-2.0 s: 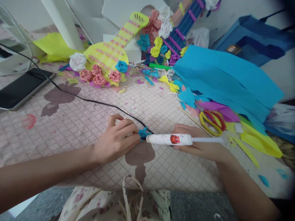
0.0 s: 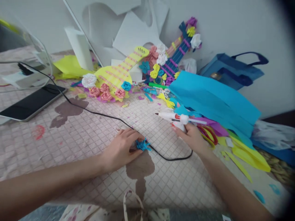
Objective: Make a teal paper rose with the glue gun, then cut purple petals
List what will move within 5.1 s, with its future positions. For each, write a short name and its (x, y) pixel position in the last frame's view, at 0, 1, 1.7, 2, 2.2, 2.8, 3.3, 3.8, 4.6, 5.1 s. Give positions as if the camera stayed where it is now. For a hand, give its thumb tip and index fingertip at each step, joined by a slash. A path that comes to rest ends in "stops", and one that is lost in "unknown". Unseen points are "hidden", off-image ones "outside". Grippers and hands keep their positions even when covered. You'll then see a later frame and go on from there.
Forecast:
white hot glue gun: (176, 119) (164, 104) stops
teal paper rose in progress: (142, 145) (141, 145) (133, 141) (130, 144) (129, 144) stops
left hand: (140, 149)/(144, 143) (139, 149)/(144, 140) (132, 145)/(138, 137) (128, 146)/(136, 139) (128, 146)/(136, 139) (126, 147)/(134, 139) (127, 147)/(134, 140) (128, 149)/(135, 141) (124, 149)/(134, 142) (123, 152)/(136, 133)
right hand: (173, 127)/(173, 124) (163, 112)/(163, 106) (174, 116)/(175, 107) (177, 117)/(177, 108) (178, 117)/(177, 110) (153, 136)/(152, 137) (172, 123)/(173, 125) (184, 122)/(186, 125) (192, 124)/(194, 125) (186, 133)/(188, 133)

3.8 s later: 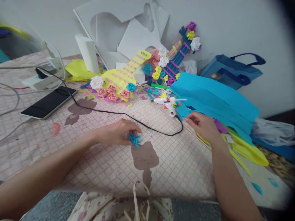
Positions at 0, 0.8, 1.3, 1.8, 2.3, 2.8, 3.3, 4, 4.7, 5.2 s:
thin wooden stick: (197, 137) (197, 137) (197, 137) (177, 139) (150, 142) (147, 144) (148, 143) (150, 139) (149, 143) (155, 142)
left hand: (135, 143)/(141, 136) (132, 144)/(140, 137) (130, 146)/(142, 129) (130, 146)/(140, 127) (134, 144)/(143, 130) (129, 151)/(145, 132) (132, 146)/(139, 134) (134, 147)/(135, 130) (133, 145)/(137, 140) (134, 145)/(135, 146)
right hand: (185, 119)/(188, 122) (193, 121)/(195, 122) (187, 130)/(190, 130) unknown

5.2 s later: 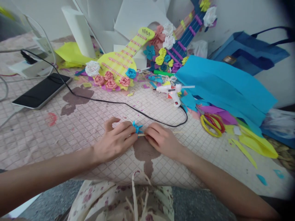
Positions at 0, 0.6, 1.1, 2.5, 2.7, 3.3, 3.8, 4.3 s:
teal paper rose in progress: (136, 128) (136, 127) (135, 127) (134, 130) (134, 130) stops
left hand: (134, 136)/(136, 137) (134, 135)/(133, 136) (134, 133)/(132, 135) (128, 138)/(134, 140) (128, 138)/(131, 142) (130, 137)/(132, 138) stops
right hand: (146, 136)/(144, 136) (141, 137)/(142, 135) (139, 136)/(141, 138) (138, 139)/(138, 140) stops

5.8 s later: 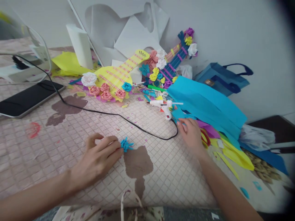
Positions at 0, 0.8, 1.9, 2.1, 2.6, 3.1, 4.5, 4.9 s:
white hot glue gun: (164, 106) (173, 135) (150, 151) (150, 151) (150, 151) (151, 151) (167, 126) (164, 109)
left hand: (118, 151)/(121, 151) (118, 150)/(123, 151) (114, 149)/(121, 151) (114, 150)/(121, 152) (115, 148)/(120, 153) (116, 147)/(121, 151) (123, 148)/(123, 150) (124, 147)/(122, 150)
right hand: (178, 124)/(177, 121) (167, 146)/(167, 142) (152, 157)/(154, 156) (152, 156)/(154, 156) (153, 156)/(158, 156) (152, 156)/(157, 157) (163, 134)/(164, 133) (161, 115)/(162, 112)

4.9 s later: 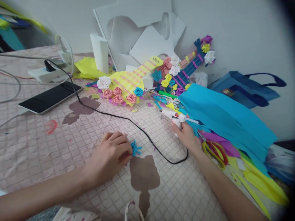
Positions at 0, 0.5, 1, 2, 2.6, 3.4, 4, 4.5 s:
teal paper rose in progress: (135, 149) (135, 149) (136, 149) (136, 147) (136, 146) (135, 147) (134, 147) (142, 135)
left hand: (131, 154)/(129, 157) (132, 154)/(130, 157) (130, 154)/(130, 156) (131, 153)/(131, 153) (132, 152)/(131, 154) (130, 151)/(131, 147) (131, 151)/(137, 141) (139, 138)/(148, 125)
right hand: (172, 124)/(173, 120) (185, 131)/(186, 131) (140, 159)/(137, 149) (140, 155)/(138, 150) (140, 153)/(138, 150) (141, 152)/(138, 152) (145, 152)/(142, 147) (163, 140)/(160, 141)

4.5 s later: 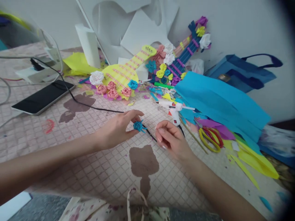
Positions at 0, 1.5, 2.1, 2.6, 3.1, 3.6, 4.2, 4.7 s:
teal paper rose in progress: (138, 126) (137, 122) (133, 117) (129, 111) (133, 114) (137, 121) (140, 128) (143, 134)
left hand: (136, 129)/(143, 116) (135, 126)/(139, 109) (132, 121)/(135, 105) (129, 114)/(130, 99) (132, 118)/(133, 103) (135, 125)/(140, 109) (136, 131)/(144, 117) (139, 136)/(149, 122)
right hand: (158, 128)/(156, 130) (153, 125)/(150, 128) (232, 111)/(223, 116) (191, 119)/(181, 116) (191, 118)/(192, 129) (173, 135)/(166, 133) (175, 127)/(174, 132) (153, 133)/(151, 137)

